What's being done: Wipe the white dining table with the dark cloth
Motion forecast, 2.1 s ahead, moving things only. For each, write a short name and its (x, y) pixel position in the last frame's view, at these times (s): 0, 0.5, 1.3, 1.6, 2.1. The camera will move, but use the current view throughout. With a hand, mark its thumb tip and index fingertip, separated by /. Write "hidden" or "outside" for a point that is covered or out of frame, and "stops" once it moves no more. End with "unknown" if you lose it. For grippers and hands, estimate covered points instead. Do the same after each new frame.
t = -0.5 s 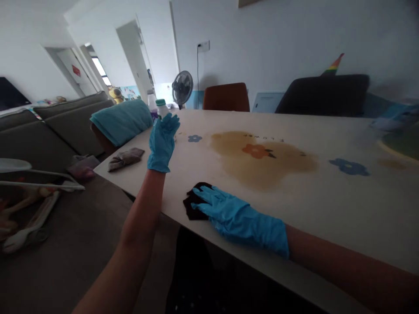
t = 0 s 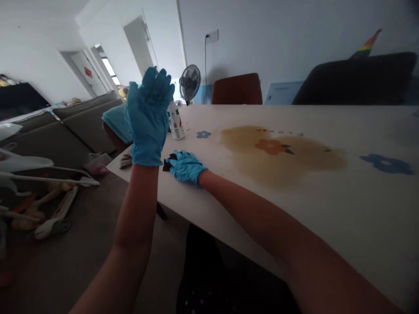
dark cleaning cloth: (172, 162) (183, 174) (210, 202) (189, 169) (190, 163)
left hand: (126, 86)/(148, 68) (145, 121)/(158, 118) (144, 123)/(153, 128) (146, 125)/(156, 126) (166, 126)/(174, 125)

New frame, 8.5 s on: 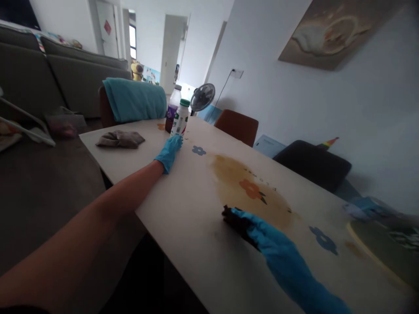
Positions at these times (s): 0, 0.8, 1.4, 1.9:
dark cleaning cloth: (238, 224) (215, 215) (191, 190) (182, 168)
right hand: (248, 219)/(229, 211) (222, 193)/(214, 179) (186, 203)/(183, 186) (180, 172)/(174, 164)

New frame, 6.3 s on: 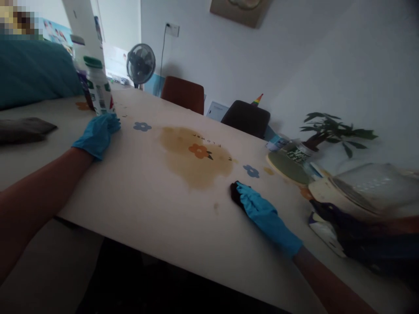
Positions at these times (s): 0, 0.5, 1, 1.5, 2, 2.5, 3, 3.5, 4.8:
dark cleaning cloth: (238, 194) (174, 193) (128, 169) (212, 222) (183, 200) (113, 150) (157, 217) (230, 231) (131, 191)
right hand: (240, 198)/(233, 185) (166, 204)/(160, 184) (120, 173)/(122, 166) (214, 236)/(202, 212) (173, 216)/(168, 188) (100, 161)/(104, 145) (148, 233)/(137, 207) (228, 246)/(223, 218) (133, 158)/(127, 156)

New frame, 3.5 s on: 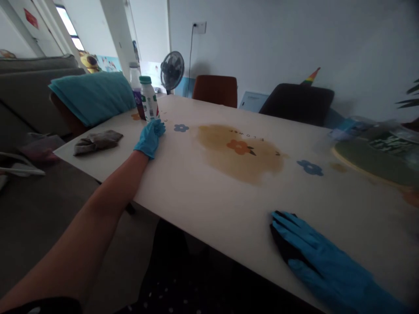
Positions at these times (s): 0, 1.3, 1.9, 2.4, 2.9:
dark cleaning cloth: (287, 237) (178, 187) (171, 178) (168, 141) (170, 176)
left hand: (155, 120)/(157, 121) (153, 121)/(153, 120) (155, 121)/(154, 118) (147, 117)/(150, 115) (135, 112)/(142, 106)
right hand: (284, 254)/(278, 221) (178, 158)/(173, 157) (158, 190)/(149, 185) (150, 144)/(151, 139) (158, 188)/(149, 183)

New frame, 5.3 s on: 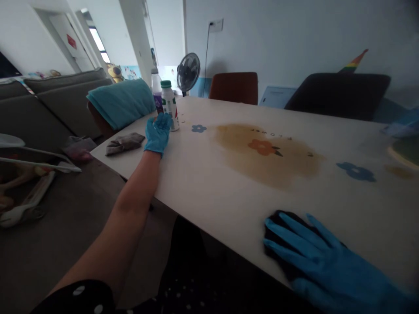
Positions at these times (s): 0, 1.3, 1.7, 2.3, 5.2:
dark cleaning cloth: (288, 244) (163, 174) (176, 180) (242, 220) (194, 188)
left hand: (154, 119)/(160, 112) (137, 118)/(145, 109) (150, 118)/(158, 117) (142, 136)/(143, 138) unknown
right hand: (282, 265)/(258, 243) (147, 183)/(144, 179) (157, 188)/(152, 183) (243, 233)/(230, 217) (180, 203)/(182, 180)

